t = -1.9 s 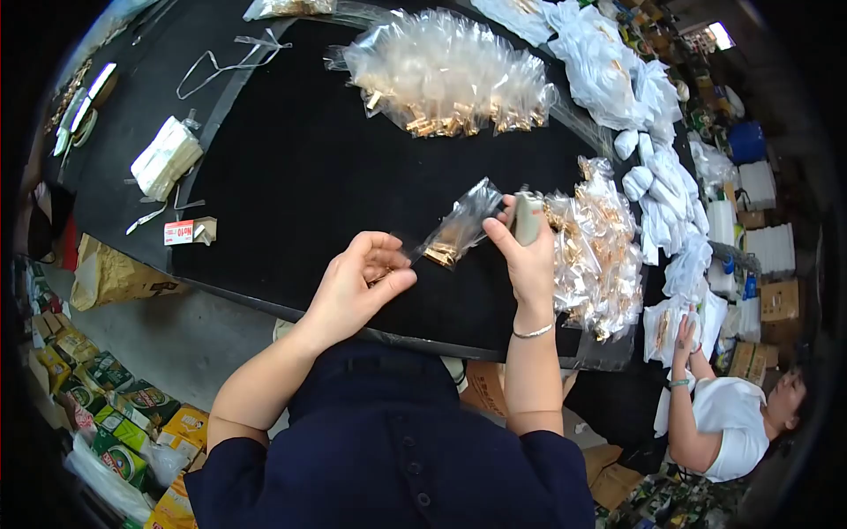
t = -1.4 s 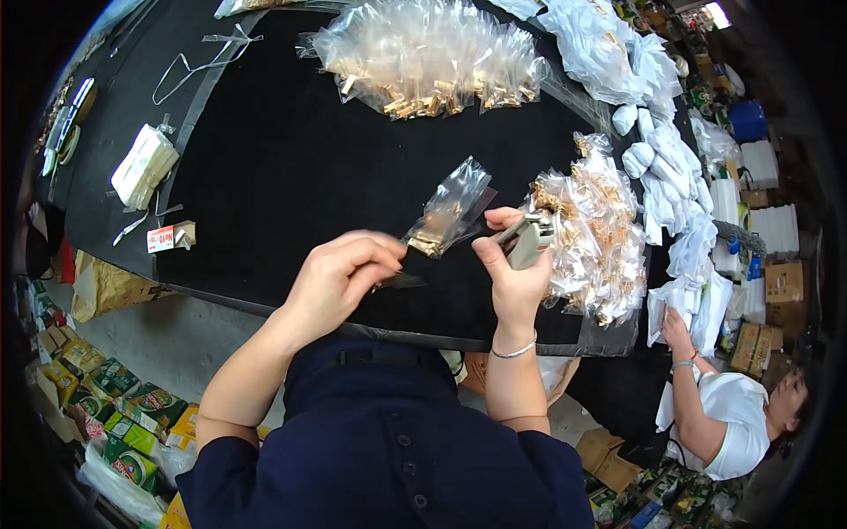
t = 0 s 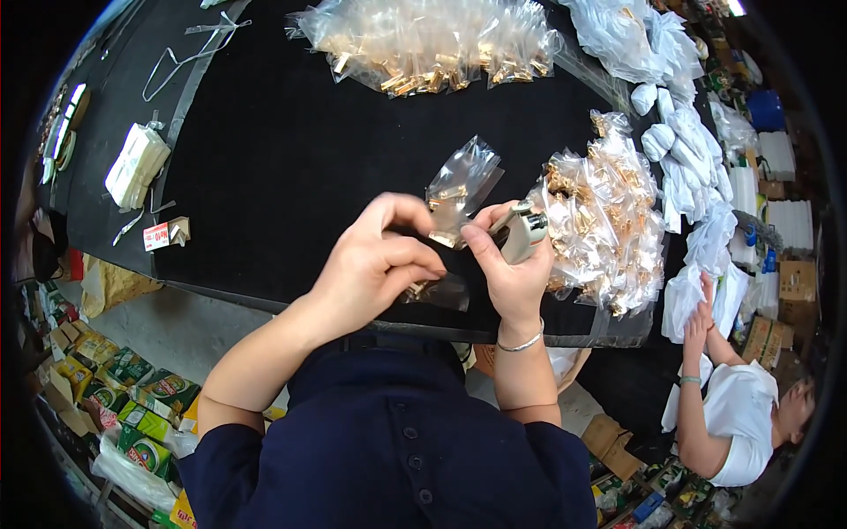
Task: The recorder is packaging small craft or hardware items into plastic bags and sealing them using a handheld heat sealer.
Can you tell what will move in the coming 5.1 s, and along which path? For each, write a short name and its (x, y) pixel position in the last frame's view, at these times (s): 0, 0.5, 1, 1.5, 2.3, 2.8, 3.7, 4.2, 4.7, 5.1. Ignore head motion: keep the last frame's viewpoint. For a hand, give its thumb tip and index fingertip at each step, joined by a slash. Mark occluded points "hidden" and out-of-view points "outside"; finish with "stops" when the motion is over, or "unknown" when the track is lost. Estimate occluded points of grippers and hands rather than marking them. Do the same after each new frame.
gray handheld stapler-style sealer: (520, 233) (500, 191) (521, 163) (512, 232) (544, 250) (695, 219) (578, 22) (519, 158) (523, 194) (539, 202)
bunch of clear bags of gold parts: (434, 290) (444, 246) (448, 235) (454, 226) (475, 233) hidden hidden hidden hidden hidden
small clear bags of gold parts: (461, 192) (457, 181) (460, 184) (458, 216) (475, 231) hidden hidden hidden hidden hidden
left hand: (425, 256)/(432, 252) (433, 230)/(434, 224) (439, 221)/(438, 219) (452, 215)/(455, 213) (461, 241)/(456, 232) (480, 163)/(483, 133) (494, 72)/(497, 63) (393, 205)/(394, 178) (380, 206)/(379, 196) (388, 207)/(386, 207)
right hand: (467, 230)/(493, 218) (469, 191)/(486, 171) (478, 172)/(496, 158) (466, 232)/(484, 218) (501, 213)/(520, 211) (670, 190)/(679, 184) (557, 33)/(567, 29) (469, 176)/(485, 161) (475, 196)/(491, 183) (493, 197)/(509, 191)

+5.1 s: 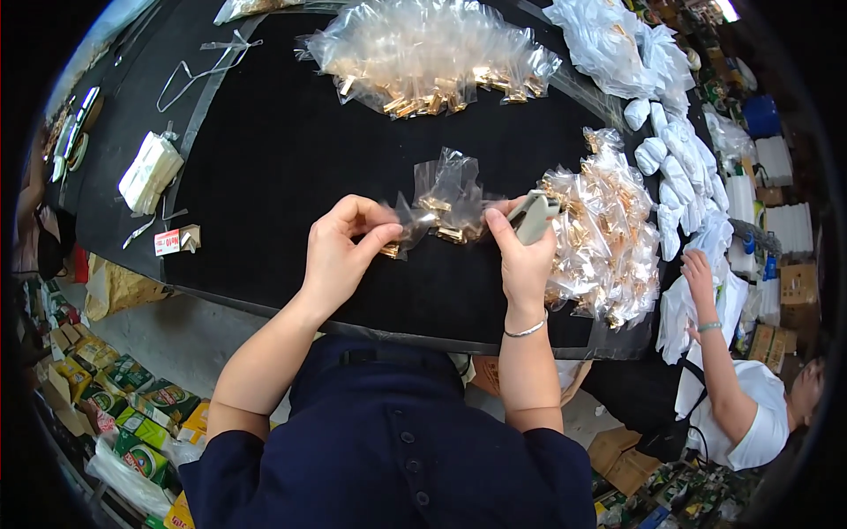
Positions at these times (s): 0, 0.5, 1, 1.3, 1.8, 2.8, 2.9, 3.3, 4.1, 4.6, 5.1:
gray handheld stapler-style sealer: (533, 217) (502, 273) (503, 193) (505, 261) (506, 264) (632, 221) (637, 157) (550, 56) (571, 207) (440, 312) (469, 292)
bunch of clear bags of gold parts: (400, 231) (415, 307) (415, 271) (436, 279) (436, 265) hidden hidden hidden hidden hidden hidden
small clear bag of gold parts: (446, 192) (446, 192) (446, 192) (446, 192) (446, 192) (441, 181) (449, 196) (441, 208) (387, 261) (384, 289) (428, 303)
small clear bag of gold parts: hidden hidden hidden hidden hidden hidden hidden hidden (447, 275) (448, 266) (433, 285)
left hand: (391, 222)/(389, 222) (408, 273)/(416, 272) (407, 264)/(411, 263) (425, 258)/(428, 254) (427, 251)/(428, 251) (433, 172)/(422, 154) (447, 191)/(445, 178) (436, 193)/(445, 192) (387, 241)/(392, 246) (375, 281)/(378, 273) (420, 286)/(432, 285)
right hand: (490, 213)/(505, 207) (459, 253)/(480, 248) (459, 196)/(472, 185) (455, 257)/(470, 242) (459, 264)/(479, 253) (610, 200)/(620, 199) (598, 150)/(607, 136) (523, 68)/(528, 63) (526, 209)/(539, 181) (440, 295)/(449, 288) (441, 290)/(455, 272)

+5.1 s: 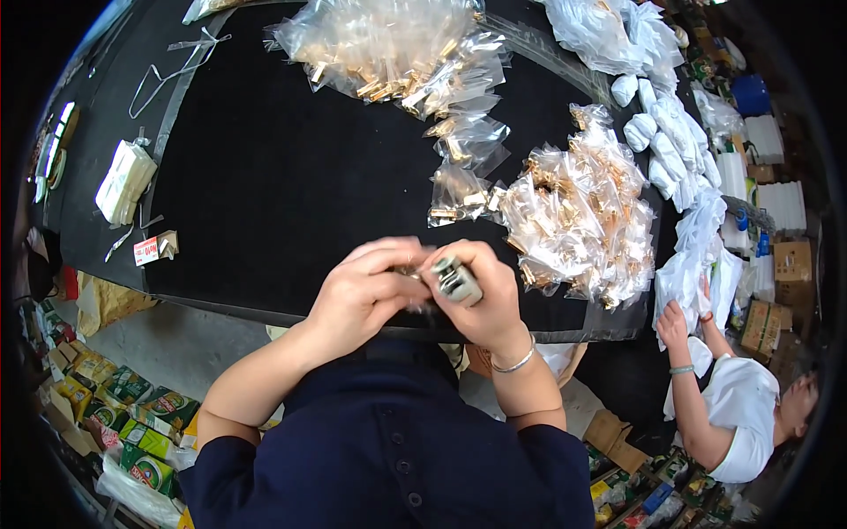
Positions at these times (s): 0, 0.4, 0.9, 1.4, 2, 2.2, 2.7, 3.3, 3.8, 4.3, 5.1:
gray handheld stapler-style sealer: (457, 280) (485, 214) (550, 247) (530, 245) (528, 265) (509, 284) (494, 294) (503, 281) (551, 285) (540, 272) (505, 276)
small clear bag of gold parts: (414, 294) (416, 295) (409, 276) (374, 257) (404, 316) (433, 331) (435, 284) (438, 278) (490, 262) (477, 254) (447, 264)
small clear bag of gold parts: (458, 197) (444, 201) (409, 250) hidden hidden hidden hidden hidden hidden hidden hidden
small clear bag of gold parts: hidden hidden (504, 204) (459, 270) (461, 260) (453, 260) (438, 280) hidden hidden hidden hidden
left hand: (405, 277)/(418, 275) (404, 278)/(411, 274) (409, 261)/(408, 260) (368, 236)/(381, 221) (402, 301)/(403, 289) (424, 321)/(428, 321) (431, 265)/(434, 268) (420, 273)/(415, 247) (412, 266)/(409, 250) (386, 253)/(388, 246) (436, 260)/(433, 257)
right hand: (428, 280)/(441, 261) (462, 204)/(483, 194) (524, 228)/(548, 226) (489, 245)/(501, 233) (483, 253)/(503, 248) (466, 259)/(488, 261) (449, 290)/(467, 277) (453, 277)/(472, 267) (506, 268)/(527, 262) (499, 256)/(514, 252) (458, 270)/(477, 262)

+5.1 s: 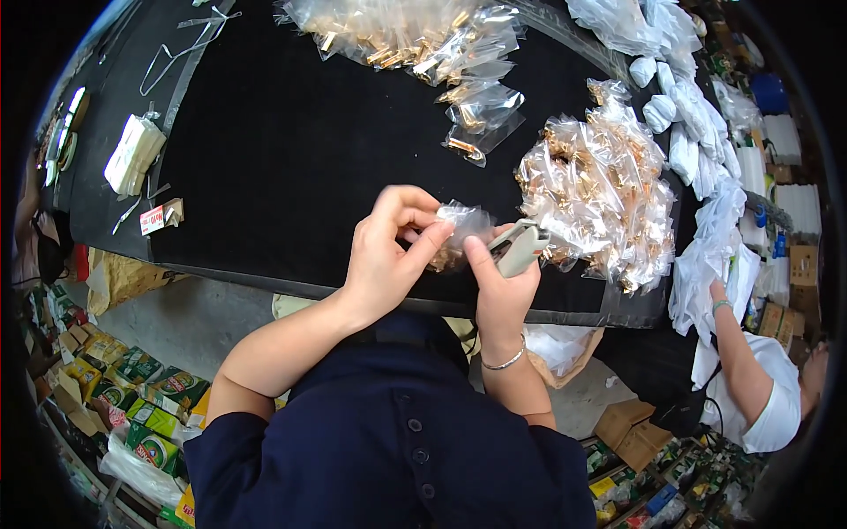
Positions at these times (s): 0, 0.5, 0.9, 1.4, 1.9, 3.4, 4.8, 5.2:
gray handheld stapler-style sealer: (520, 247) (536, 250) (575, 268) (533, 109) (537, 162) (568, 110) (494, 197) (515, 190)
small clear bag of gold parts: (459, 234) (467, 248) (515, 263) hidden hidden hidden hidden hidden
bunch of clear bags of gold parts: (482, 123) (482, 123) (482, 123) (482, 117) (417, 168) (443, 188) (440, 193) (445, 198)
left hand: (447, 227)/(444, 224) (450, 253)/(447, 243) (498, 271)/(497, 256) (471, 102)/(463, 80) (411, 156)/(411, 153) (431, 179)/(435, 160) (431, 173)/(436, 169) (435, 189)/(429, 178)
right hand: (471, 239)/(491, 232) (496, 233)/(513, 228) (538, 240)/(546, 237) (490, 112)/(509, 104) (493, 158)/(513, 152) (530, 107)/(547, 103) (443, 198)/(470, 182) (472, 187)/(491, 179)

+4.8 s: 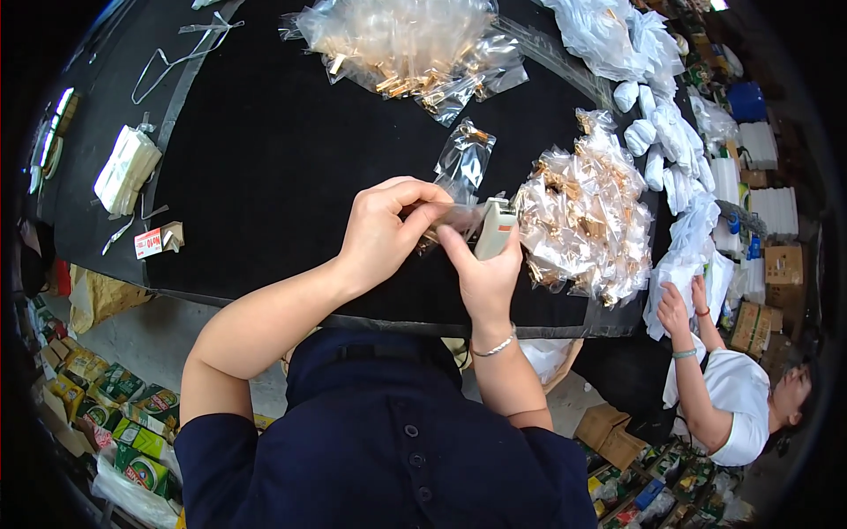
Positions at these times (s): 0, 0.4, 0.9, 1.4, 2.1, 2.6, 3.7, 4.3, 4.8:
gray handheld stapler-style sealer: (496, 229) (513, 222) (508, 262) (612, 202) (545, 92) (533, 73) (543, 184) (547, 174) (511, 105)
bunch of clear bags of gold parts: (447, 225) (450, 229) (471, 251) hidden hidden hidden hidden hidden hidden
small clear bag of gold parts: (464, 156) (464, 156) (464, 156) (472, 156) (429, 177) (435, 179) (426, 175) (436, 180) (446, 186)
left hand: (439, 206)/(444, 202) (441, 220)/(436, 210) (459, 253)/(457, 247) (448, 206)/(451, 196) (429, 172)/(426, 151) (427, 177)/(427, 170) (420, 166)/(424, 151) (411, 174)/(422, 165) (431, 188)/(434, 184)
right hand: (449, 229)/(473, 214) (474, 218)/(490, 210) (466, 239)/(495, 231) (570, 172)/(590, 162) (508, 84)/(527, 85) (497, 77)/(510, 72) (509, 176)/(529, 165) (513, 166)/(533, 158) (481, 118)/(498, 106)

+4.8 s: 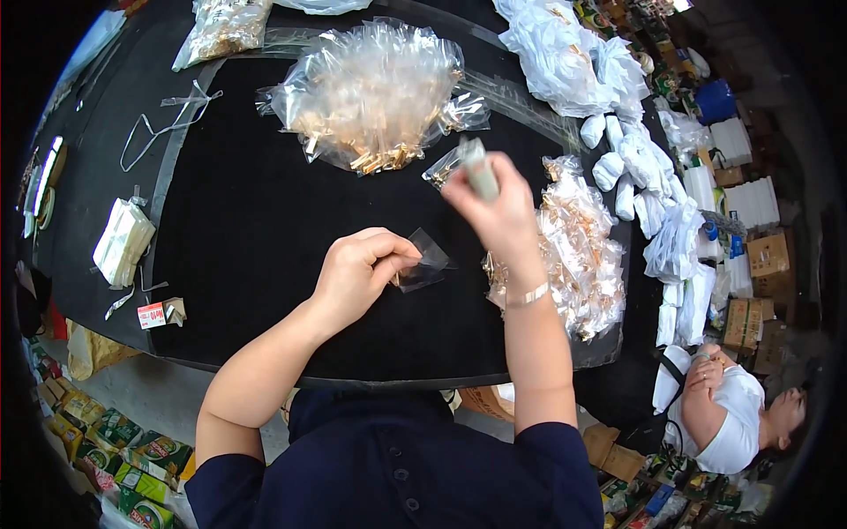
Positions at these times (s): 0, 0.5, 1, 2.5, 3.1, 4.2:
gray handheld stapler-style sealer: (479, 171) (446, 201) (517, 106) (465, 228) (451, 258) (509, 173)
small clear bag of gold parts: (421, 262) (418, 272) (377, 232) (405, 248) (417, 273) hidden
small clear bag of gold parts: (443, 168) (419, 199) hidden hidden hidden hidden
left hand: (408, 260)/(411, 256) (410, 248)/(411, 247) (387, 222)/(388, 216) (395, 229)/(395, 228) (418, 272)/(412, 265) (407, 239)/(404, 216)
right hand: (451, 186)/(467, 172) (438, 208)/(447, 185) (488, 121)/(499, 122) (420, 237)/(436, 223) (423, 244)/(442, 238) (468, 178)/(481, 169)

